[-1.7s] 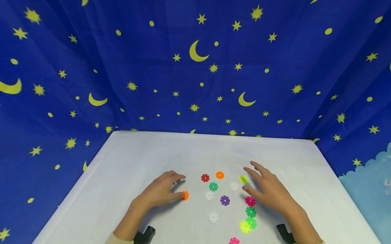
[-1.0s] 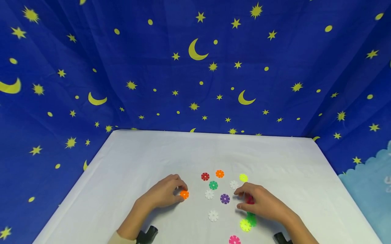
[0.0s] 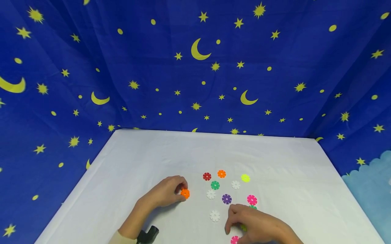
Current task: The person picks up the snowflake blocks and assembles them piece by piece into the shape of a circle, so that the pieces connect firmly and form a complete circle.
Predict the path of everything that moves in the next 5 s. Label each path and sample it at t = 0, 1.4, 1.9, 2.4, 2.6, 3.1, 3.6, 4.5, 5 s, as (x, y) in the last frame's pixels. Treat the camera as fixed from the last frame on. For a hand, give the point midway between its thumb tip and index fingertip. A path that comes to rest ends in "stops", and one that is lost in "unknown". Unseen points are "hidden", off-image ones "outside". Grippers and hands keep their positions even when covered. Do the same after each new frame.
orange snowflake block: (185, 193) (185, 193) (186, 193) (193, 196) (198, 197) (205, 199) (207, 199) (209, 202) (209, 204)
pink snowflake block: (236, 241) (238, 239) (234, 229) (229, 205) (226, 200) (223, 197) (221, 197) (218, 199) (217, 202)
left hand: (184, 195) (184, 196) (185, 194) (191, 197) (197, 198) (203, 197) (205, 197) (207, 201) (208, 204)
right hand: (228, 241) outside (231, 230) (228, 207) (225, 203) (222, 199) (218, 199) (217, 202) (217, 205)

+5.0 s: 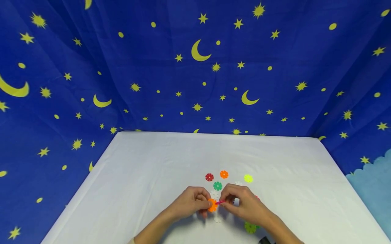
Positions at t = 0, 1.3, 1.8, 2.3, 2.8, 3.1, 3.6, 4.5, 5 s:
orange snowflake block: (212, 205) (212, 204) (212, 199) (206, 192) (205, 191) (205, 191) (206, 192) (207, 195) (210, 198)
pink snowflake block: (220, 203) (217, 204) (218, 199) (214, 195) (213, 194) (213, 194) (214, 195) (210, 203) (211, 206)
neon yellow snowflake block: (250, 227) (250, 227) (250, 227) (250, 227) (250, 227) (250, 226) (248, 222) (235, 193) (233, 185)
left hand: (211, 204) (211, 203) (211, 198) (205, 190) (204, 189) (204, 189) (205, 190) (207, 194) (208, 197)
right hand: (220, 205) (217, 207) (220, 202) (228, 203) (239, 220) (245, 224) (246, 220) (234, 194) (234, 188)

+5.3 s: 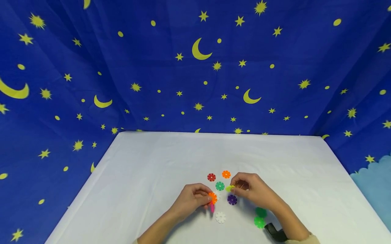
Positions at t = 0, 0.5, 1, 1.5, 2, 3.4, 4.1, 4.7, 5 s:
neon yellow snowflake block: (230, 188) (224, 193) (223, 196) (221, 196) (222, 197) (221, 195) stops
right hand: (231, 191) (225, 194) (222, 198) (221, 197) (221, 199) (223, 192) (235, 187) (251, 195) (254, 209)

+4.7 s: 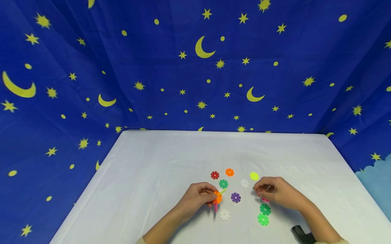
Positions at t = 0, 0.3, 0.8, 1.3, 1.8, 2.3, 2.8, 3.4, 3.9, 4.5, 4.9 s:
orange snowflake block: (218, 198) (218, 198) (218, 199) (218, 200) (218, 199) (218, 200) (219, 201) (220, 202) (220, 203) stops
pink snowflake block: (216, 207) (215, 207) (216, 209) (217, 210) (216, 210) (217, 210) (217, 211) (218, 212) (218, 213) (218, 215) (220, 216)
neon yellow snowflake block: (223, 191) (223, 191) (223, 193) (224, 194) (224, 194) (224, 194) (224, 195) (225, 196) (225, 197) stops
teal green snowflake block: (265, 209) (265, 209) (265, 208) (263, 202) (256, 194) (246, 191) (237, 189) (230, 191) (229, 193) stops
left hand: (216, 195) (216, 196) (217, 197) (217, 197) (217, 198) (218, 198) (218, 198) (219, 199) (218, 201) stops
right hand: (255, 193) (258, 207) (261, 211) (260, 204) (253, 193) (244, 188) (234, 186) (228, 188) (227, 191) stops

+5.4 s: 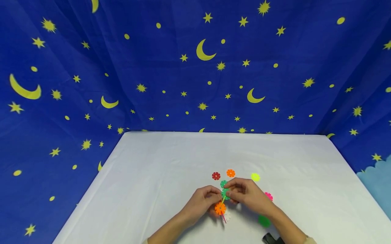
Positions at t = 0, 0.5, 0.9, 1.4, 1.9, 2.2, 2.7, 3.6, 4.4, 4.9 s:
light green snowflake block: (265, 221) (265, 221) (265, 221) (265, 221) (265, 221) (265, 221) (264, 220) (248, 195) (237, 194) (231, 194)
right hand: (224, 191) (222, 193) (230, 188) (248, 190) (258, 211) (261, 218) (263, 219) (250, 196) (237, 194) (230, 196)

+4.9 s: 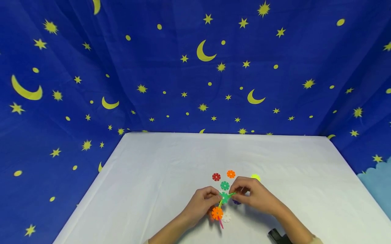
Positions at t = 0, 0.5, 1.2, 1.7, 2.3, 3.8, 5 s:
light green snowflake block: (232, 195) (230, 194) (226, 197) (226, 195) stops
pink snowflake block: (268, 198) (268, 198) (268, 198) (268, 198) hidden (270, 197) (240, 183)
right hand: (230, 197) (227, 197) (225, 198) (227, 196) (243, 187) (267, 198) (237, 181)

